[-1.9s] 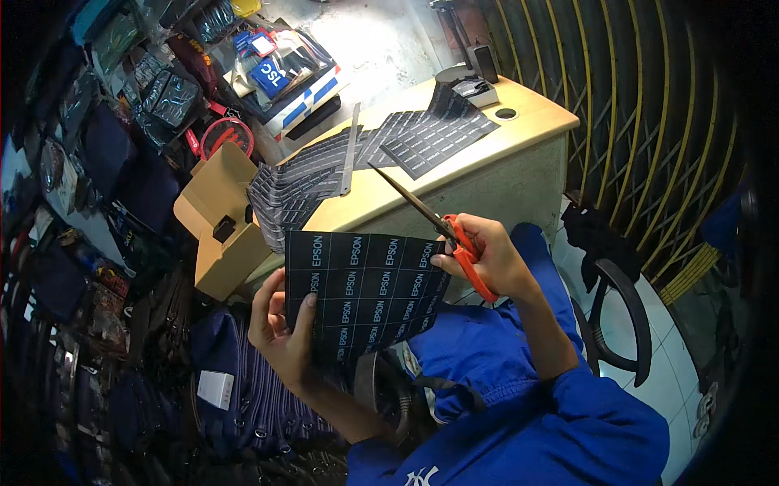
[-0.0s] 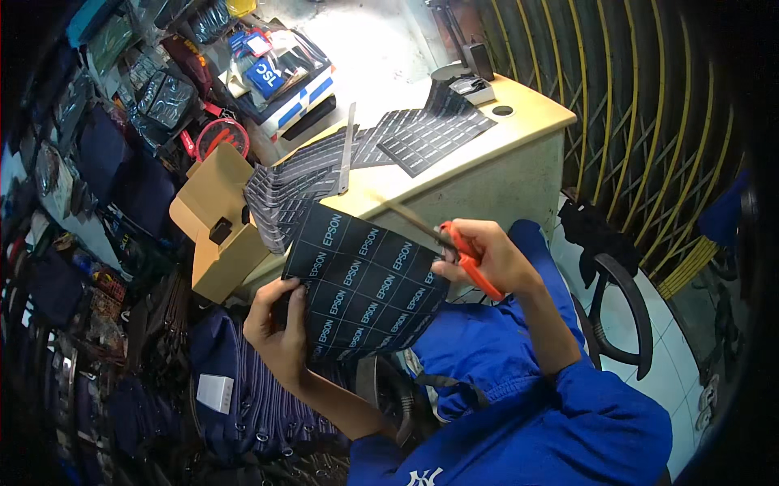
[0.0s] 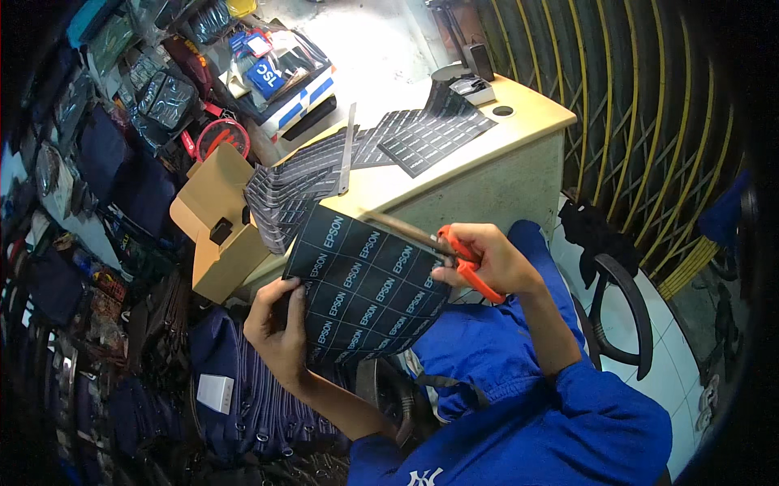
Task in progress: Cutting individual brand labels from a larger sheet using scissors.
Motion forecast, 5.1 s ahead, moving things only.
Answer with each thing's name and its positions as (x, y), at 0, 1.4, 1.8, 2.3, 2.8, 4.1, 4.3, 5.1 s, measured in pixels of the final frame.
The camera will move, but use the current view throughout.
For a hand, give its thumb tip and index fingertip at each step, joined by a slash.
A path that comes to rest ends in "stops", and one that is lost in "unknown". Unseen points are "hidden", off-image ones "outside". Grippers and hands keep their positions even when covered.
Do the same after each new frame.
orange-handled scissors: (438, 248) (367, 101) (387, 92) (437, 170) (465, 179) (499, 264) (495, 259) (485, 248)
black EPSON label sheet: (362, 287) (384, 175) (345, 144) (403, 186) (412, 194) stops
left hand: (299, 290)/(292, 283) (343, 211)/(375, 186) (315, 157)/(322, 150) (415, 205)/(414, 203) (438, 216)/(443, 213) (453, 213)/(460, 217) (459, 214)/(466, 220) (453, 212)/(456, 214)
right hand: (435, 276)/(453, 263) (359, 135)/(371, 135) (383, 119)/(388, 114) (437, 190)/(448, 186) (471, 210)/(478, 185) (508, 288)/(498, 291) (511, 281)/(495, 288) (502, 268)/(482, 274)

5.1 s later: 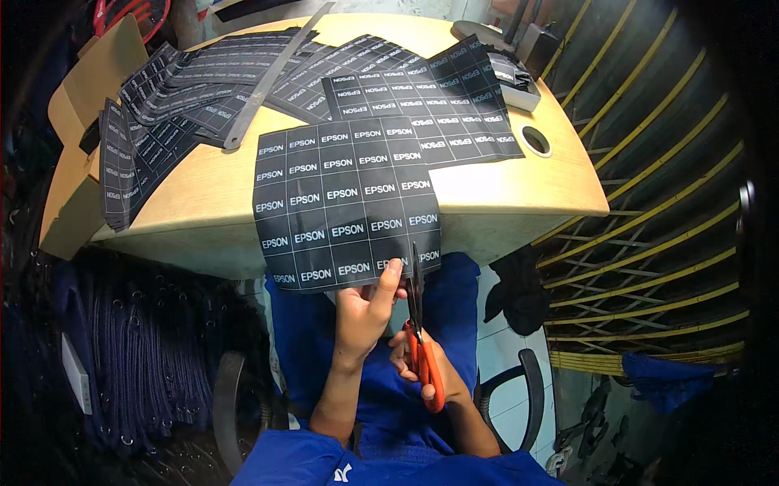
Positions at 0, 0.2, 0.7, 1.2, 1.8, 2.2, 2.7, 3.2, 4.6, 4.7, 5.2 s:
right hand: (429, 393)/(394, 343) (429, 392)/(393, 340) (430, 386)/(394, 338) (430, 384)/(394, 333) (427, 381)/(391, 333) (412, 352)/(396, 338) stops

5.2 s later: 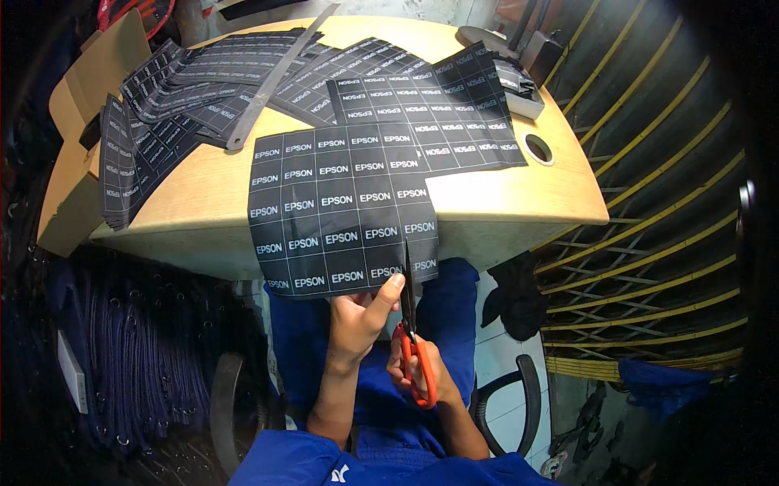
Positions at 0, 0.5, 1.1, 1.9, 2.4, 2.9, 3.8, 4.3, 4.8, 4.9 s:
left hand: (399, 279)/(394, 279) (399, 278)/(394, 278) (396, 272)/(392, 274) (395, 272)/(393, 280) (394, 272)/(393, 284) (396, 275)/(390, 279) (392, 272)/(391, 283) stops
right hand: (410, 355)/(397, 357) (410, 355)/(400, 361) (410, 356)/(399, 361) (418, 355)/(386, 346) (418, 348)/(385, 339) (411, 338)/(385, 343) (406, 338)/(389, 349) (408, 336)/(391, 350) (406, 340)/(382, 346) (409, 338)/(381, 339)

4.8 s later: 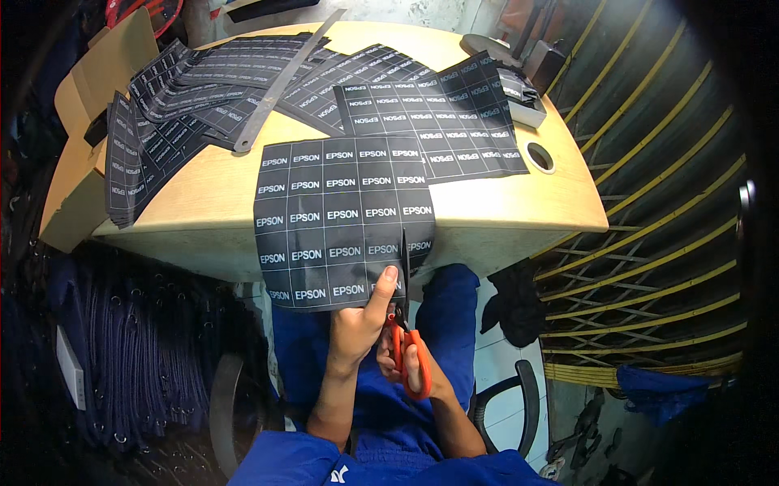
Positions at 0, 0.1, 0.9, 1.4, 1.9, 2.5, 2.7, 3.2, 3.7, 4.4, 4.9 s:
orange-handled scissors: (404, 313) (406, 313) (410, 309) (410, 308) (409, 307) (408, 307) (407, 306) (413, 302) (414, 289) stops
right hand: (407, 344)/(384, 349) (410, 341)/(382, 342) (416, 336)/(383, 329) (413, 326)/(385, 336) (410, 326)/(385, 338) (409, 322)/(389, 341) (411, 325)/(389, 342) (412, 330)/(381, 327) (418, 322)/(383, 315) (409, 303)/(386, 324) (408, 300)/(389, 328)

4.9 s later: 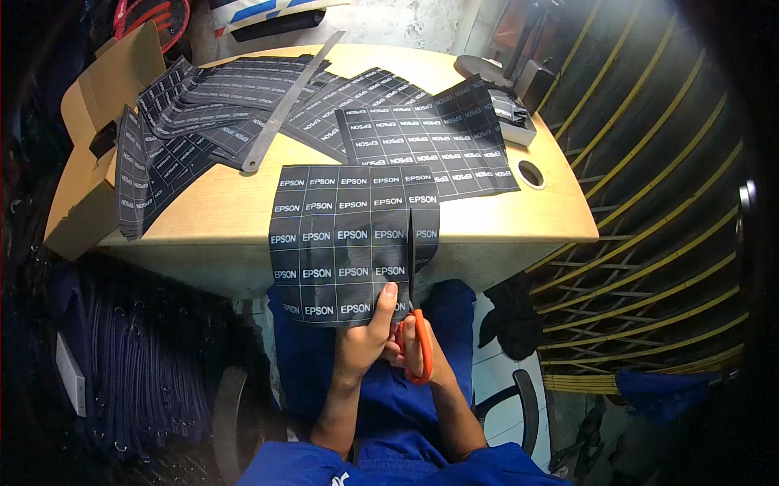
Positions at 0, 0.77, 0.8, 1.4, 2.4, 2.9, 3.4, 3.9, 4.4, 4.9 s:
orange-handled scissors: (411, 300) (409, 299) (410, 300) (410, 300) (410, 296) (414, 289) (413, 282) stops
right hand: (408, 312)/(389, 339) (407, 309)/(392, 337) (407, 309)/(393, 337) (407, 312)/(396, 338) (409, 307)/(392, 335) (415, 309)/(393, 320) (412, 301)/(390, 314) (406, 298)/(395, 319) stops

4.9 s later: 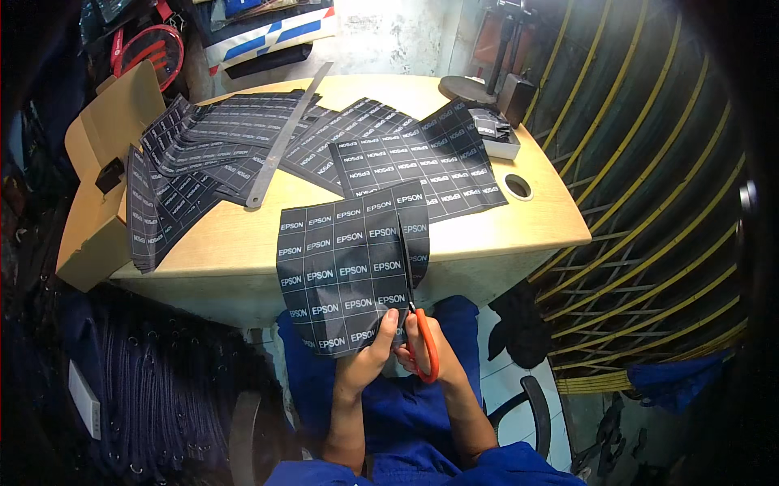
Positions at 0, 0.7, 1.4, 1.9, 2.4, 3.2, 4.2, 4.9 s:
right hand: (408, 312)/(402, 339) (406, 314)/(401, 342) (406, 314)/(403, 337) (406, 312)/(395, 333) (419, 305)/(403, 319) (416, 299)/(406, 327) stops

